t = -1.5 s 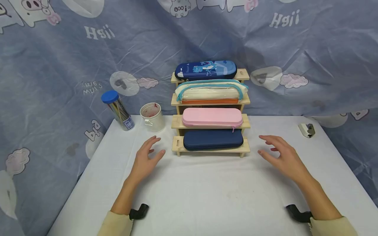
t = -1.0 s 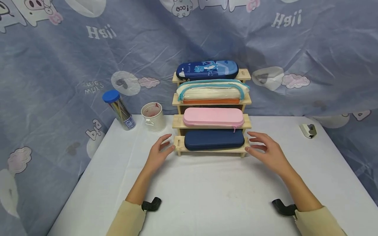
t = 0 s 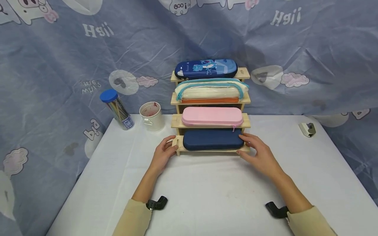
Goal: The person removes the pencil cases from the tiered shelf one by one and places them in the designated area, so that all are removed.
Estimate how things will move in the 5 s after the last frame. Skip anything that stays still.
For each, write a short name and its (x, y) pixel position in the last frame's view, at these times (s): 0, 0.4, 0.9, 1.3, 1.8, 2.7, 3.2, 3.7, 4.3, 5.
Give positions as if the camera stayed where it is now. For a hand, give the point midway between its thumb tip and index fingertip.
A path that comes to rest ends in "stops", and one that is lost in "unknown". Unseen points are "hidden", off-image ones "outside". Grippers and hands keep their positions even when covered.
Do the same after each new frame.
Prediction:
plain navy pencil case: (213, 140) (213, 142) (214, 142) (222, 146) (236, 148) (256, 146) (266, 147) (274, 148) (283, 146) (283, 140)
right hand: (243, 145) (243, 151) (241, 152) (250, 155) (265, 156) (287, 155) (298, 156) (306, 158) (315, 157) (313, 152)

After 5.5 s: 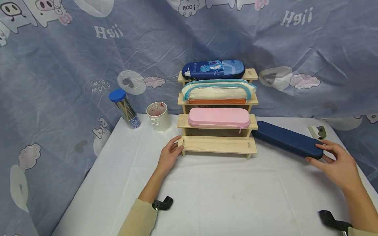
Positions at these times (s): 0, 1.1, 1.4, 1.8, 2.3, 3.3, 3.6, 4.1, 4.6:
right hand: (317, 151) (314, 149) (314, 150) (315, 149) (318, 147) (315, 141) (312, 140) (305, 139) (297, 137)

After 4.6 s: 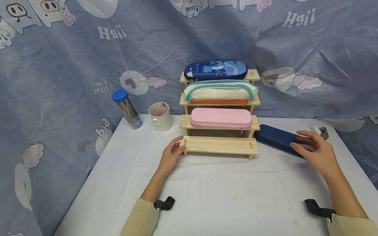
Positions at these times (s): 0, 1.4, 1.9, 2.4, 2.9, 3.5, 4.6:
pink pencil case: (221, 118) (221, 118) (221, 118) (221, 118) (221, 117) (221, 118) (233, 126)
right hand: (299, 138) (278, 126) (269, 122) (258, 119) (251, 118) (248, 121) (263, 131)

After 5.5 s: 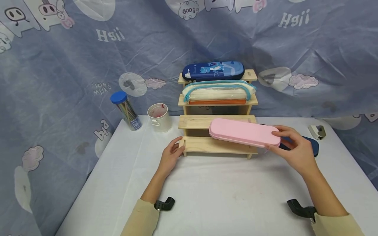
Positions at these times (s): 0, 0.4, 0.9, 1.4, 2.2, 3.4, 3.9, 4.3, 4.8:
pink pencil case: (245, 133) (249, 137) (258, 140) (263, 143) (273, 147) (290, 155) (298, 158) (297, 161) (297, 163)
right hand: (274, 140) (280, 145) (290, 149) (296, 152) (305, 157) (325, 165) (333, 169) (331, 171) (329, 173)

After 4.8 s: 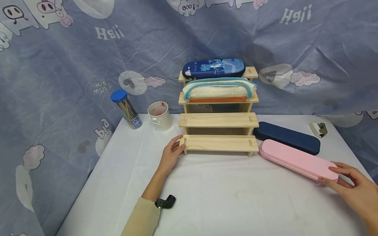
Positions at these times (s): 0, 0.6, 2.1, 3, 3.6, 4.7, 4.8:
right hand: (330, 171) (341, 164) (301, 144) (281, 131) (270, 126) (252, 120) (251, 119)

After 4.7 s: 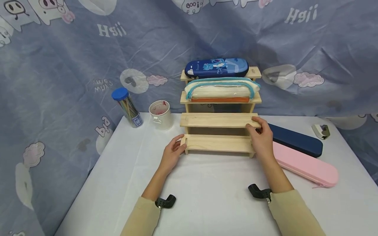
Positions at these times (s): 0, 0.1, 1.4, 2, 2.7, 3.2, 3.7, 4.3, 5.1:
left hand: (189, 140) (189, 140) (189, 139) (189, 139) (182, 128) (181, 113) (184, 96) (188, 87) (197, 89)

